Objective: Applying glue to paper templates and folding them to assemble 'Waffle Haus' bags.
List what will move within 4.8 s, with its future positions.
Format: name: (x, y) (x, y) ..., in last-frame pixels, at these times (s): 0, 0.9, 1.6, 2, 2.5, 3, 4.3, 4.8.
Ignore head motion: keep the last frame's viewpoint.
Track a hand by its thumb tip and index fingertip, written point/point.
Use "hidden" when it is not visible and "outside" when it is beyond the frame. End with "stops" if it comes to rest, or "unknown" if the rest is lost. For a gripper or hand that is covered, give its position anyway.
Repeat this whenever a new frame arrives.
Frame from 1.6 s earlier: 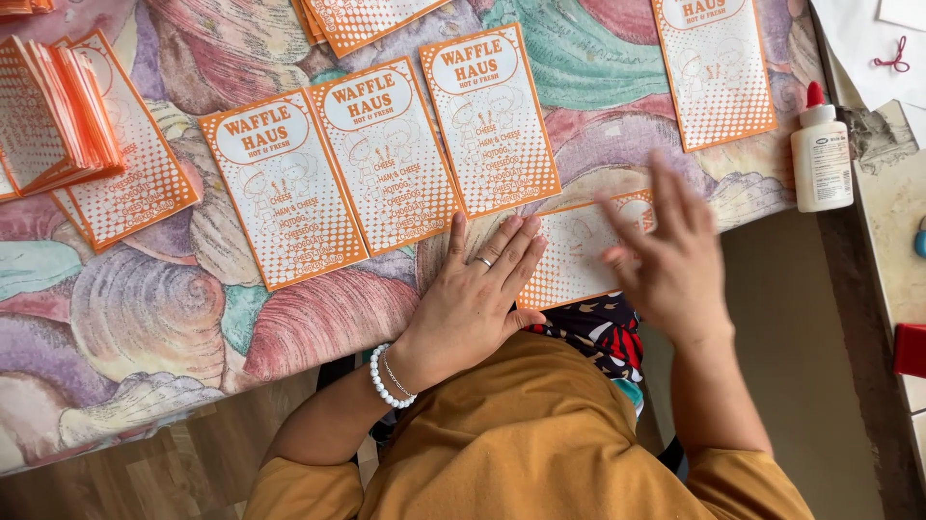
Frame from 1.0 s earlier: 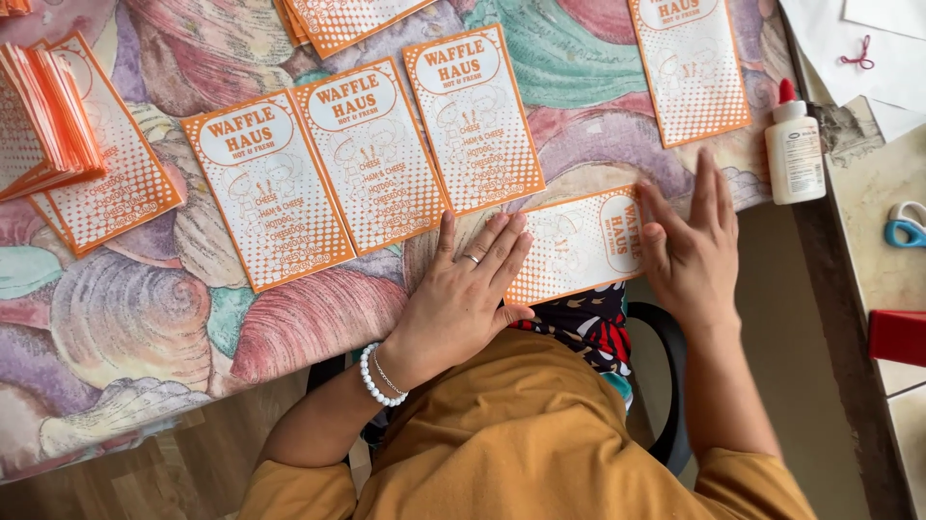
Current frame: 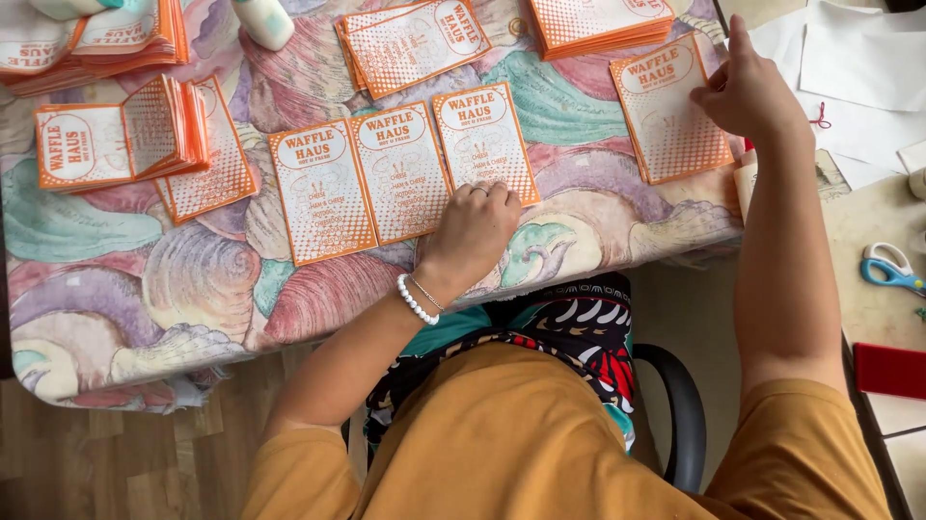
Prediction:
orange and white Waffle Haus paper bag: (670, 110) (670, 122) (682, 116) (679, 116) (660, 128) stops
Waffle Haus paper bag template: (486, 147) (544, 185) (563, 211) (563, 214) (550, 207) (558, 193) stops
white glue bottle with red tip: (748, 185) (748, 185) (748, 185) (748, 185) (748, 185) (748, 185) (799, 212) (672, 237)
left hand: (506, 204)/(507, 212) (539, 218)/(534, 214) (551, 241)/(562, 216) (543, 248)/(565, 228) (518, 225)/(553, 203) (496, 258)/(499, 246) (496, 313)/(491, 253) (491, 321)/(490, 262)
right hand: (699, 95)/(738, 17) (624, 242)/(639, 218) (653, 191)/(660, 163) (657, 200)/(645, 181) (537, 298)/(540, 261) (587, 295)/(597, 253) (793, 233)/(816, 214) (773, 240)/(780, 249)

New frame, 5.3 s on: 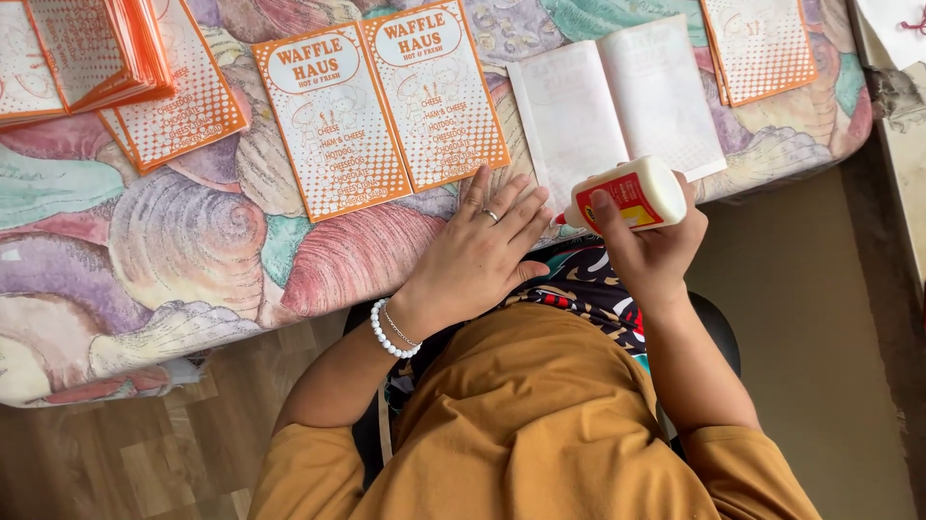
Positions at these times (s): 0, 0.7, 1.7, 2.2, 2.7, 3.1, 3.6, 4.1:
white glue bottle with red tip: (625, 199) (666, 191) (651, 201) (668, 197) (667, 201) (683, 195) (714, 187) (763, 182)
right hand: (602, 200)/(634, 178) (643, 180)/(666, 177) (628, 192)/(654, 187) (648, 188)/(694, 181) (654, 185)/(688, 190) (671, 179)/(700, 187) (702, 173)/(760, 179) (753, 164)/(781, 173)

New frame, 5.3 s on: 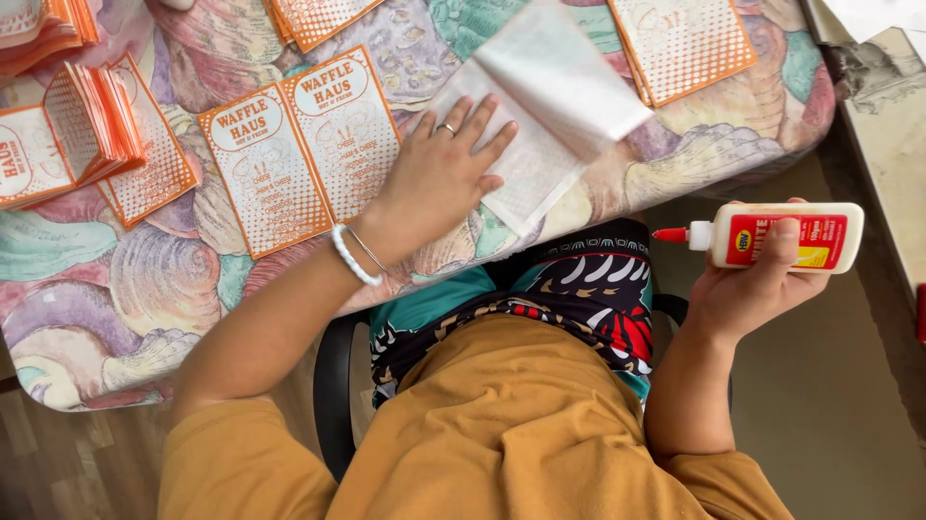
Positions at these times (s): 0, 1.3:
Waffle Haus paper bag template: (535, 118) (489, 116)
white glue bottle with red tip: (776, 237) (547, 212)
left hand: (503, 181)/(514, 125) (479, 220)/(480, 184)
right hand: (792, 224)/(795, 210) (521, 202)/(556, 188)

